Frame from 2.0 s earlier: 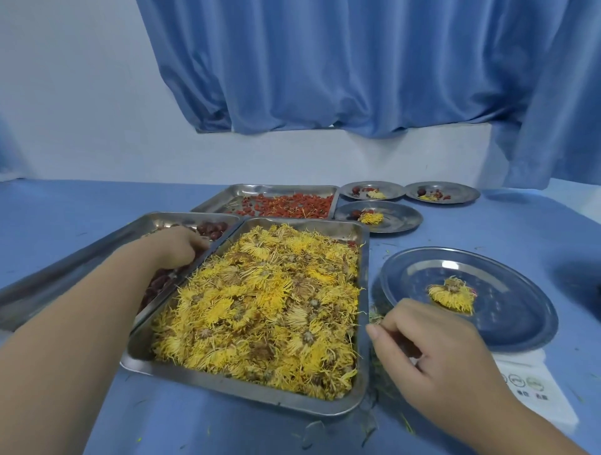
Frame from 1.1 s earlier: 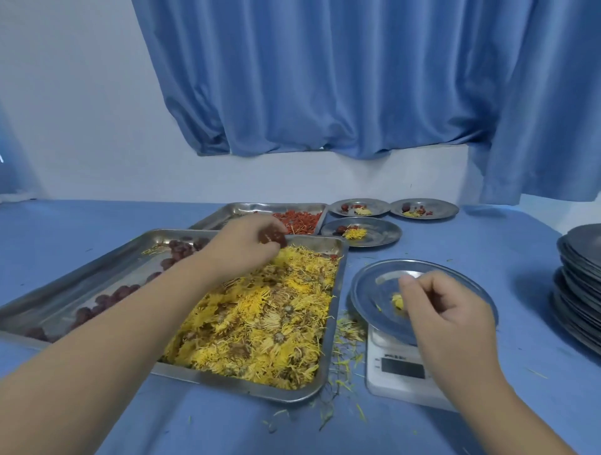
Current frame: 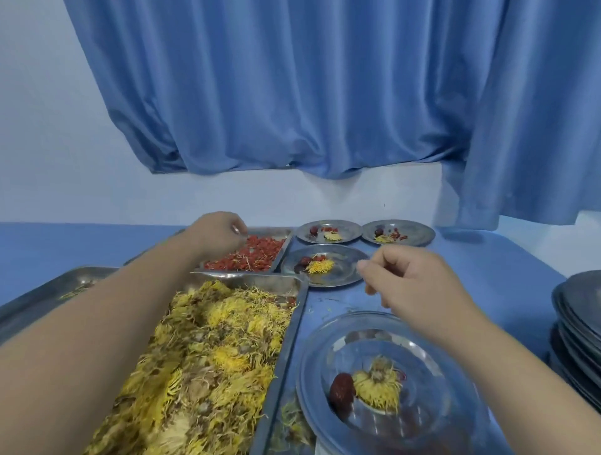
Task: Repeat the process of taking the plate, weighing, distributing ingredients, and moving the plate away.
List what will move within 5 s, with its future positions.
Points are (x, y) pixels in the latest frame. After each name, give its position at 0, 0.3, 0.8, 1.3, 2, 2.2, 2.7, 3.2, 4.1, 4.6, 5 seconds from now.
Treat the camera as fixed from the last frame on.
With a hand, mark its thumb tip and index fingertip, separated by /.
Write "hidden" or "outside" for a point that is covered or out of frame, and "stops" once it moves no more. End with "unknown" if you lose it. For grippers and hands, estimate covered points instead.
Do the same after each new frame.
round steel plate: (390, 387) (390, 387) (390, 387) (390, 387) (390, 387) (390, 387) (390, 387) (390, 387) (390, 387) (390, 387) (398, 376)
dried red date: (342, 391) (342, 391) (342, 391) (342, 391) (342, 391) (342, 391) (342, 391) (342, 391) (342, 391) (342, 391) (359, 383)
pinch of red goji berries: hidden hidden hidden (253, 252) (307, 248) (360, 299) (372, 346) (368, 354) (368, 354) (368, 354) (371, 346)
dried yellow chrysanthemum: (378, 386) (378, 386) (378, 386) (378, 386) (378, 386) (378, 386) (378, 386) (378, 386) (378, 386) (378, 386) (390, 371)
left hand: (244, 241)/(247, 234) (256, 258)/(257, 261) (253, 266)/(261, 274) (246, 252)/(251, 253) (306, 250)/(308, 240) (361, 293)/(366, 286) (360, 328)/(390, 326) (343, 313)/(378, 315) (356, 309)/(367, 301) (320, 327)/(335, 315) (287, 323)/(309, 314)
right hand: (358, 260)/(378, 284) (370, 267)/(389, 290) (368, 271)/(387, 293) (371, 271)/(388, 293) (400, 239)/(413, 260) (405, 231)/(417, 254) (402, 237)/(414, 260) (390, 243)/(400, 266) (478, 382)/(500, 417) (464, 395)/(475, 401) (472, 394)/(472, 388)

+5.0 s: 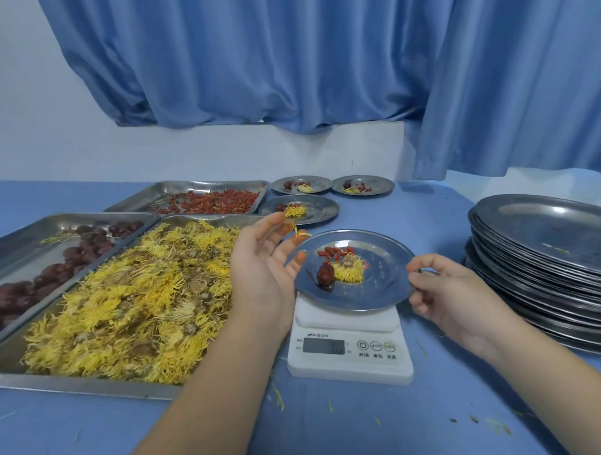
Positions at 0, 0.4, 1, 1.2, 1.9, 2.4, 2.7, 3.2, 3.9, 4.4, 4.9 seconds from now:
round steel plate: (355, 270) (389, 229) (377, 220) (371, 213) stops
round steel plate: (547, 232) (547, 232) (547, 232) (547, 232) (547, 232) (549, 232) (552, 232) (561, 225) (560, 221) (458, 202) (349, 270)
dried red date: (326, 275) (363, 226) (356, 216) (353, 209) (356, 212) stops
pinch of red goji berries: (335, 252) (383, 216) (374, 214) (366, 206) (372, 208) stops
dried yellow chrysanthemum: (349, 269) (385, 229) (374, 221) (367, 214) stops
left hand: (270, 223)/(288, 215) (272, 228)/(299, 219) (267, 230)/(300, 219) (263, 228)/(297, 216) (311, 227)/(338, 225) (311, 228)/(339, 229) (316, 230)/(341, 232) (326, 233)/(346, 234) (325, 231)/(347, 234) (285, 225)/(296, 218) (244, 227)/(256, 213)
right hand: (406, 278)/(406, 271) (426, 252)/(425, 245) (395, 230)/(400, 225) (387, 225)/(394, 217) (471, 225)/(462, 216) (556, 263)/(543, 243) (552, 257)/(553, 241) (566, 240)/(576, 236) (586, 228)/(570, 223) (515, 243)/(504, 252) (402, 317)/(390, 324)

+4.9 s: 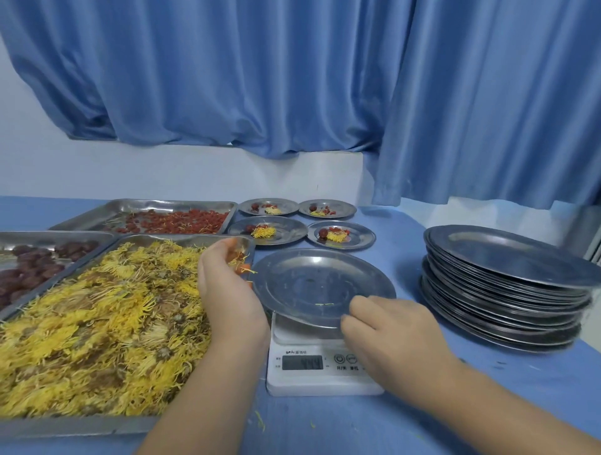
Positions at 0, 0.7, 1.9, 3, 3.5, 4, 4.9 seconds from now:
left hand: (226, 246)/(237, 232) (232, 246)/(247, 239) (268, 247)/(282, 247) (292, 247)/(297, 234) (171, 219)/(189, 214) (135, 273)/(151, 254) (256, 237)/(269, 232)
right hand: (375, 329)/(366, 336) (372, 361)/(375, 367) (361, 393)/(372, 372) (384, 312)/(379, 325) (365, 323)/(366, 338) (362, 323)/(364, 335) (370, 309)/(370, 324)

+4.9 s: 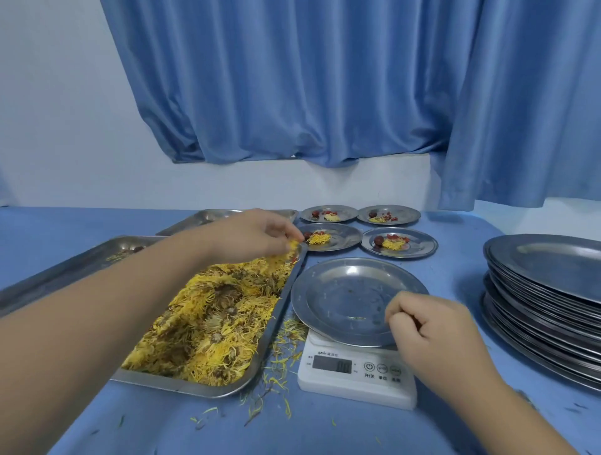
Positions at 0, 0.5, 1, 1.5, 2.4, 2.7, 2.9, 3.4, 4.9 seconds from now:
dried yellow chrysanthemum: (289, 248) (344, 317) stops
small dried yellow chrysanthemum: hidden hidden hidden hidden (249, 235) (303, 253) (334, 269) (355, 303) (355, 303)
left hand: (293, 245)/(306, 240) (356, 265)/(363, 265) (299, 251)/(307, 253) (242, 243)/(252, 241) (251, 231)/(260, 224) (313, 245)/(320, 238) (350, 261)/(356, 254) (304, 239)/(313, 243) (133, 277)/(151, 272)
right hand: (402, 321)/(398, 336) (407, 316)/(397, 330) (399, 325)/(387, 339) (386, 329)/(374, 340) (388, 327)/(374, 339) (416, 304)/(400, 317) (423, 302)/(408, 315) (389, 324)/(375, 337) (287, 316)/(277, 325)

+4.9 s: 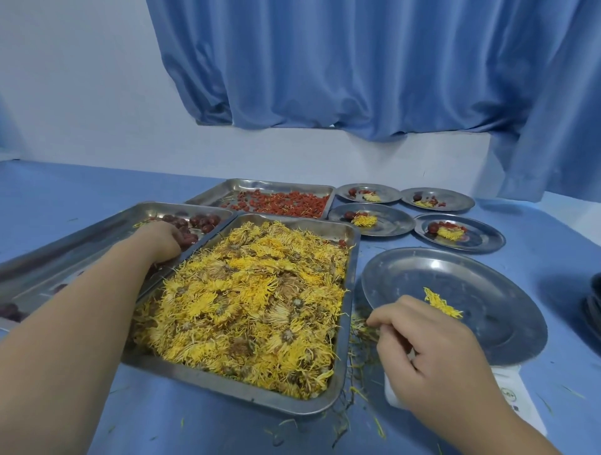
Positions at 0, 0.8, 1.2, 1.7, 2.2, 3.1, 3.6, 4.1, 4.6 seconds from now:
dried red date: hidden (183, 226) (296, 219) (404, 283) (417, 295) stops
left hand: (168, 249)/(185, 245) (178, 225)/(175, 224) (291, 216)/(296, 204) (426, 270)/(426, 256) (350, 184)/(348, 185) (298, 216)/(317, 225) (296, 213)/(312, 218) stops
right hand: (389, 323)/(369, 330) (411, 308)/(391, 318) (504, 283)/(490, 272) (526, 288)/(529, 273) (476, 203)/(463, 199) (450, 208)/(443, 210) (440, 211)/(432, 212) (441, 212)/(434, 211) (439, 218)/(429, 224)

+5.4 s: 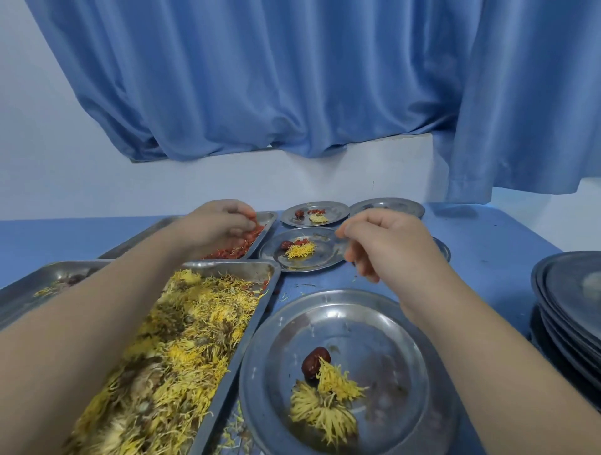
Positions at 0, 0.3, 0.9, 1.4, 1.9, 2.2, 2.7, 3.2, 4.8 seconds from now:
round steel plate: (347, 380) (347, 380) (347, 380) (347, 380) (347, 380) (347, 380) (357, 360) (356, 347) (475, 223)
dried red date: (316, 363) (316, 363) (316, 363) (316, 363) (316, 363) (316, 363) (322, 354) (324, 335) hidden
pinch of red goji berries: (252, 223) (321, 286) (328, 341) (328, 341) (328, 341) (328, 341) (333, 333) (335, 317) (476, 225)
dried yellow chrysanthemum: (322, 412) (322, 412) (322, 412) (322, 412) (322, 412) (322, 412) (334, 390) (337, 373) (447, 227)
small dried yellow chrysanthemum: (338, 382) (338, 382) (338, 382) (338, 382) (338, 382) (338, 382) (347, 368) (352, 354) (459, 224)
left hand: (251, 229)/(254, 222) (322, 292)/(333, 279) (314, 313)/(317, 311) (299, 312)/(307, 304) (284, 292)/(293, 277) (264, 280)/(277, 269) (268, 284)/(275, 276) (245, 254)/(255, 248) (229, 232)/(264, 213)
right hand: (346, 229)/(333, 237) (345, 218)/(337, 229) (349, 216)/(338, 226) (347, 225)/(337, 238) (331, 249)/(326, 262) (405, 325)/(384, 334) (449, 363)/(475, 415) (443, 382)/(455, 404) (477, 221)/(479, 227)

